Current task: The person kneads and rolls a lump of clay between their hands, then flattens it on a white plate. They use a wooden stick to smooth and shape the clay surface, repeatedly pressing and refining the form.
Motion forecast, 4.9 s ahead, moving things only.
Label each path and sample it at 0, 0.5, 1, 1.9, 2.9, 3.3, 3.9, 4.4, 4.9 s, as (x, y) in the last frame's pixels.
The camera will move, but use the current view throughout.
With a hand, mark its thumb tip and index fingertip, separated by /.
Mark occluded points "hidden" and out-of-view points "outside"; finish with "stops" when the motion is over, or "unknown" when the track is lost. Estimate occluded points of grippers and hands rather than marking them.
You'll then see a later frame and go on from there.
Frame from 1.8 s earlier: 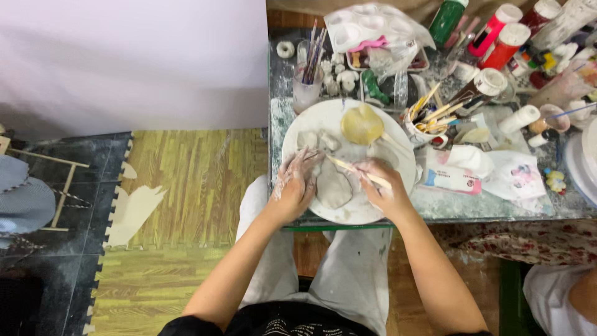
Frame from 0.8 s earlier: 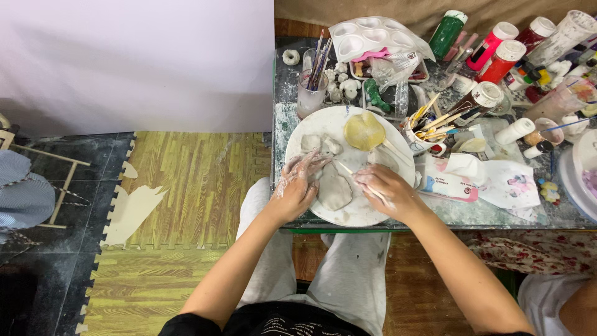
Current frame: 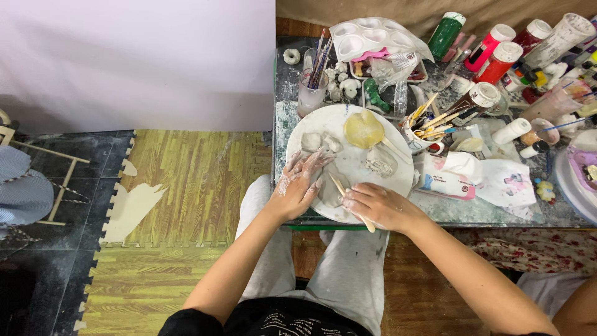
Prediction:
wooden sculpting stick: (352, 203) (352, 208) (350, 208) (347, 214) (360, 212) (365, 179) (358, 172) (358, 169) (348, 190)
right hand: (355, 212)/(347, 205) (350, 213)/(347, 208) (345, 211)/(340, 206) (350, 212)/(339, 212) (356, 216)/(353, 219) (359, 181)/(356, 173) (359, 176)/(355, 172) (356, 178)/(350, 169) (354, 197)/(341, 184)

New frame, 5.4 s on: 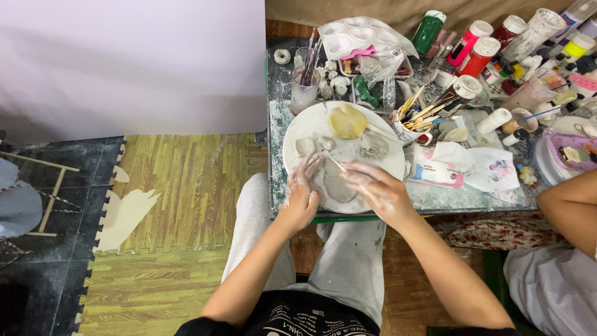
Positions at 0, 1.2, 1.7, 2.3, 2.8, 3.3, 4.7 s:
wooden sculpting stick: (355, 181) (377, 196) (388, 199) (402, 190) (408, 187) (409, 185) (372, 184)
flattened grey clay piece: (337, 182) (355, 177) (355, 178) (347, 182) stops
left hand: (313, 194)/(311, 156) (329, 206)/(329, 182) (327, 204)/(327, 180) (315, 189)/(315, 168) (328, 191)/(333, 163) (332, 201)/(341, 170) (322, 193)/(328, 162)
right hand: (354, 189)/(349, 183) (377, 196)/(376, 191) (387, 196)/(385, 190) (423, 202)/(415, 195) (408, 199)/(405, 183) (414, 179)/(401, 186) (366, 181)/(368, 188)

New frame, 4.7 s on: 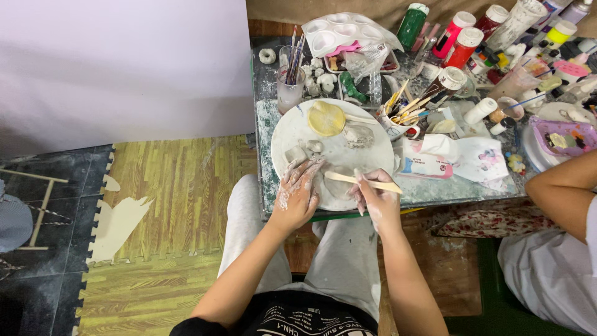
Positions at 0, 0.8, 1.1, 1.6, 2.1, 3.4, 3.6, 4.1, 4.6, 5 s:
wooden sculpting stick: (364, 182) (366, 195) (365, 195) (356, 210) (359, 217) (364, 160) (365, 170) (366, 192) (363, 195) (351, 213)
flattened grey clay piece: (339, 181) (343, 179) (346, 177) (349, 177) (352, 174) (328, 183) (327, 184) (320, 175) stops
left hand: (314, 194)/(318, 162) (324, 198)/(323, 166) (328, 200)/(325, 168) (332, 208)/(319, 167) (332, 222)/(311, 179) (306, 181)/(302, 155) (305, 187)/(306, 161) (310, 206)/(298, 173) (313, 206)/(298, 174) (315, 205)/(298, 173)
right hand: (358, 179)/(360, 186) (357, 187)/(363, 195) (360, 191)/(366, 197) (348, 200)/(356, 203) (348, 205)/(355, 208) (358, 165)/(355, 162) (359, 172)/(358, 170) (362, 192)/(363, 196) (366, 192)/(356, 192) (351, 206)/(347, 210)

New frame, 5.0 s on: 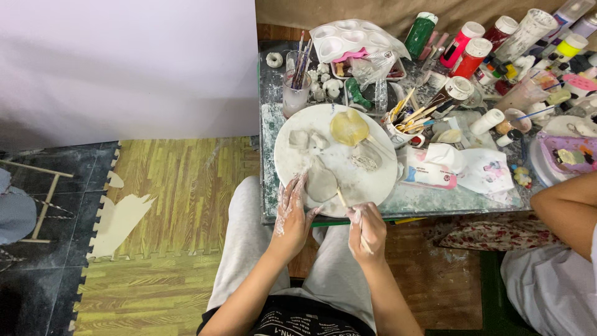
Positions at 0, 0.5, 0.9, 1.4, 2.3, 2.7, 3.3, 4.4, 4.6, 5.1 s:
wooden sculpting stick: (354, 219) (357, 210) (372, 198) (370, 226) (360, 221) (368, 229) (394, 216) (392, 219) (395, 212) (393, 181)
flattened grey clay piece: (320, 182) (320, 182) (320, 182) (320, 182) (320, 182) (320, 182) (332, 184) (340, 189) (345, 189) (349, 184)
left hand: (319, 209)/(304, 176) (322, 211)/(305, 180) (321, 212)/(305, 182) (318, 213)/(299, 179) (306, 209)/(295, 177) (329, 213)/(332, 205) (314, 178)/(314, 168) (324, 198)/(332, 172) (328, 204)/(339, 178) (328, 211)/(340, 177)
right hand: (355, 212)/(351, 216) (360, 205)/(359, 209) (371, 198)/(367, 197) (372, 214)/(365, 211) (350, 216)/(351, 211) (353, 225)/(354, 223) (390, 207)/(388, 210) (388, 210)/(387, 212) (390, 203)/(390, 205) (391, 176)/(388, 181)

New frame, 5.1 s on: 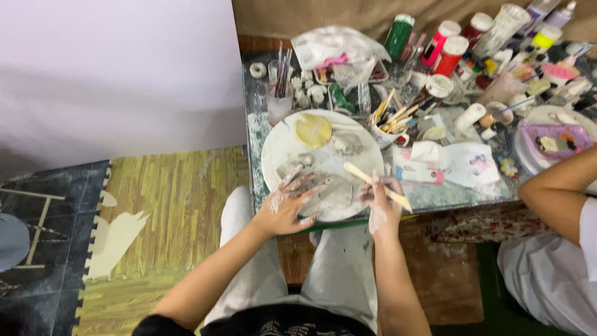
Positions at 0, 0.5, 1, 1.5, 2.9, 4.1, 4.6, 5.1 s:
wooden sculpting stick: (378, 186) (370, 182) (371, 182) (365, 183) (357, 190) (348, 175) (340, 183) (358, 186)
flattened grey clay piece: (333, 191) (332, 199) (330, 202) (330, 205) (292, 205) stops
left hand: (317, 219)/(326, 185) (309, 217)/(322, 187) (310, 217)/(320, 186) (305, 217)/(317, 190) (305, 205)/(307, 169) (299, 203)/(302, 169) (296, 204)/(291, 177) (300, 208)/(292, 183)
right hand: (376, 180)/(374, 186) (368, 174)/(366, 178) (368, 174)/(365, 177) (362, 176)/(360, 180) (350, 188)/(350, 189) (339, 171)/(342, 178) (332, 181)/(338, 185) (349, 183)/(348, 181)

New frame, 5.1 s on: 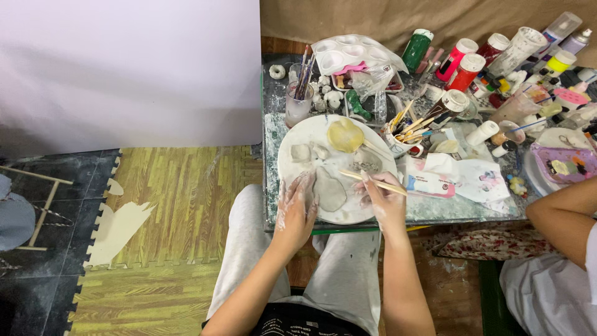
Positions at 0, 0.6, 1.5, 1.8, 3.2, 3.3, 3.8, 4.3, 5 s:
wooden sculpting stick: (373, 182) (353, 181) (362, 188) (362, 195) (365, 220) (380, 214) (396, 196) (404, 204) (396, 221)
flattened grey clay piece: (328, 191) (328, 191) (328, 191) (328, 191) (328, 191) (328, 191) (346, 186) stops
left hand: (314, 201)/(308, 176) (310, 200)/(304, 167) (311, 198)/(306, 168) (306, 204)/(294, 169) (305, 199)/(308, 171) (306, 200)/(310, 173) (318, 211)/(322, 200) (332, 224)/(340, 201) (321, 220)/(317, 198)
right hand: (364, 178)/(363, 176) (344, 179)/(345, 181) (352, 188)/(351, 182) (355, 197)/(355, 191) (358, 219)/(358, 212) (369, 217)/(371, 204) (388, 219)/(398, 188) (395, 210)/(406, 198) (385, 221)/(382, 217)

